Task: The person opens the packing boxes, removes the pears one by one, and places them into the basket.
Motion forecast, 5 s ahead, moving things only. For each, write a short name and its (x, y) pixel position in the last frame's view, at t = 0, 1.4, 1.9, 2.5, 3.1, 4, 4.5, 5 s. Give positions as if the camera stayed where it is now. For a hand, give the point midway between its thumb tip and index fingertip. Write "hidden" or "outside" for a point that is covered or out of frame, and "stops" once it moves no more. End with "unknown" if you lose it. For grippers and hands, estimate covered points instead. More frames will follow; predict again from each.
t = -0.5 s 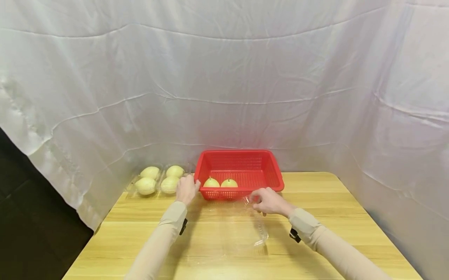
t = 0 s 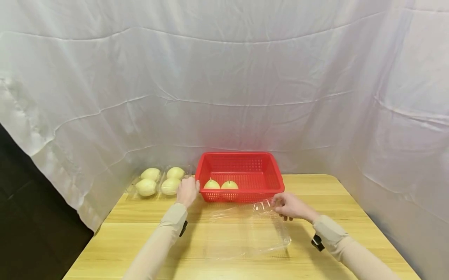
clear plastic clamshell box: (247, 231) (315, 215) (317, 206) (315, 206) (316, 206) (312, 194) (309, 184) (309, 182)
right hand: (275, 209) (340, 192) (343, 183) (318, 203) (321, 217) (311, 197) (313, 188) (310, 184)

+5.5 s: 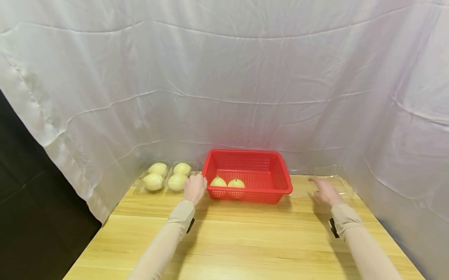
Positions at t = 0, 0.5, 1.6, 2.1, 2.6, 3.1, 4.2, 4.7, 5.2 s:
clear plastic clamshell box: (180, 178) (180, 178) (180, 178) (180, 178) (181, 179) (182, 182) (180, 189) (178, 196) (178, 199)
pale yellow pear: (178, 182) (178, 182) (178, 182) (178, 182) (174, 181) hidden (178, 191) (175, 203) (175, 206)
pale yellow pear: (182, 170) (182, 170) (182, 170) (182, 170) (183, 170) (185, 172) (183, 180) (181, 188) (180, 189)
left hand: (205, 181) (204, 182) (194, 180) (191, 183) (192, 185) (193, 188) (185, 184) (177, 189) (174, 191)
right hand: (313, 186) (292, 182) (278, 192) stops

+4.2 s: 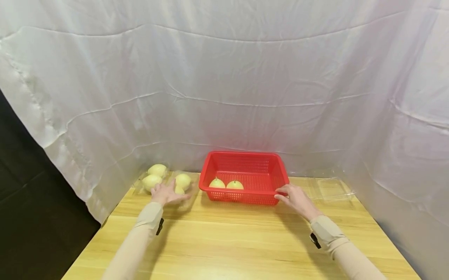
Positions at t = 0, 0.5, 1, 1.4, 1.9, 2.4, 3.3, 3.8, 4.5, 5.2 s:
clear plastic clamshell box: (179, 190) (177, 197) (177, 200) (180, 209) (188, 218) (207, 222) (237, 224) stops
pale yellow pear: (177, 192) (174, 204) (173, 207) (176, 216) (183, 226) (203, 229) (233, 232) stops
pale yellow pear: (182, 181) (179, 189) (179, 190) (182, 199) (190, 207) (208, 211) (235, 213) stops
left hand: (184, 185) (176, 191) (173, 192) (176, 204) (180, 213) (199, 218) (229, 219) (225, 217) (226, 231) (227, 236)
right hand: (276, 194) (276, 194) (276, 194) (275, 193) (274, 193) (271, 195) (251, 219) (236, 228) (226, 231) (227, 231)

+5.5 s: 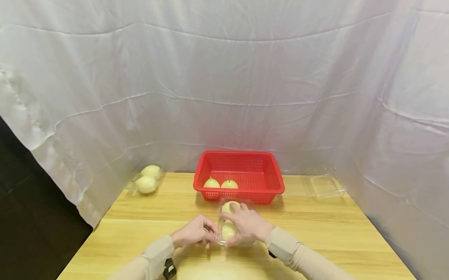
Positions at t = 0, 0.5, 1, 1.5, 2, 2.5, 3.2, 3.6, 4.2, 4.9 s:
clear plastic clamshell box: (234, 222) (234, 222) (234, 223) (233, 223) (232, 223) (232, 224) (231, 223) (231, 224) (236, 225) (247, 227)
left hand: (221, 239) (219, 227) (222, 205) (223, 205) (224, 203) (223, 201) (219, 212) stops
right hand: (223, 231) (223, 229) (222, 232) (220, 231) (220, 231) (219, 231) (224, 227) (237, 218) (254, 201) (276, 199)

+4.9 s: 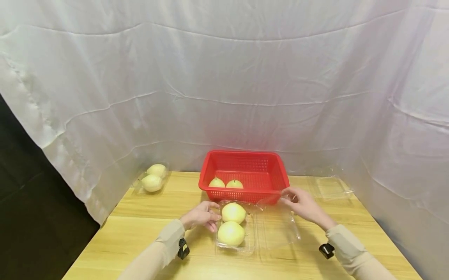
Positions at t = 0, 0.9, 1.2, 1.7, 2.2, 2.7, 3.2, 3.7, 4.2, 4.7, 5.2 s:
pale yellow pear: (231, 233) (231, 233) (231, 233) (231, 233) (231, 233) (238, 228) (240, 229) (241, 227) (243, 216) (232, 199) (219, 185)
left hand: (222, 213) (226, 211) (226, 211) (226, 209) (229, 206) (242, 223) (246, 227) (249, 228) (250, 216) (239, 196) (225, 172)
right hand: (282, 200) (290, 211) (290, 212) (285, 197) (273, 192) stops

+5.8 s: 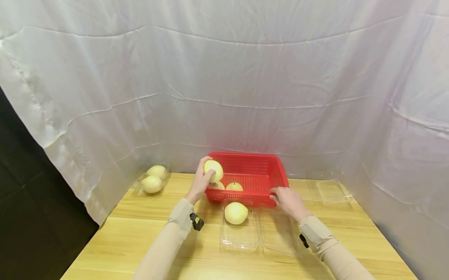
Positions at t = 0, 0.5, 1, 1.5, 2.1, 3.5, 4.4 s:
left hand: (216, 164) (225, 164) (227, 174) (227, 176) (228, 179) (215, 177) (208, 180)

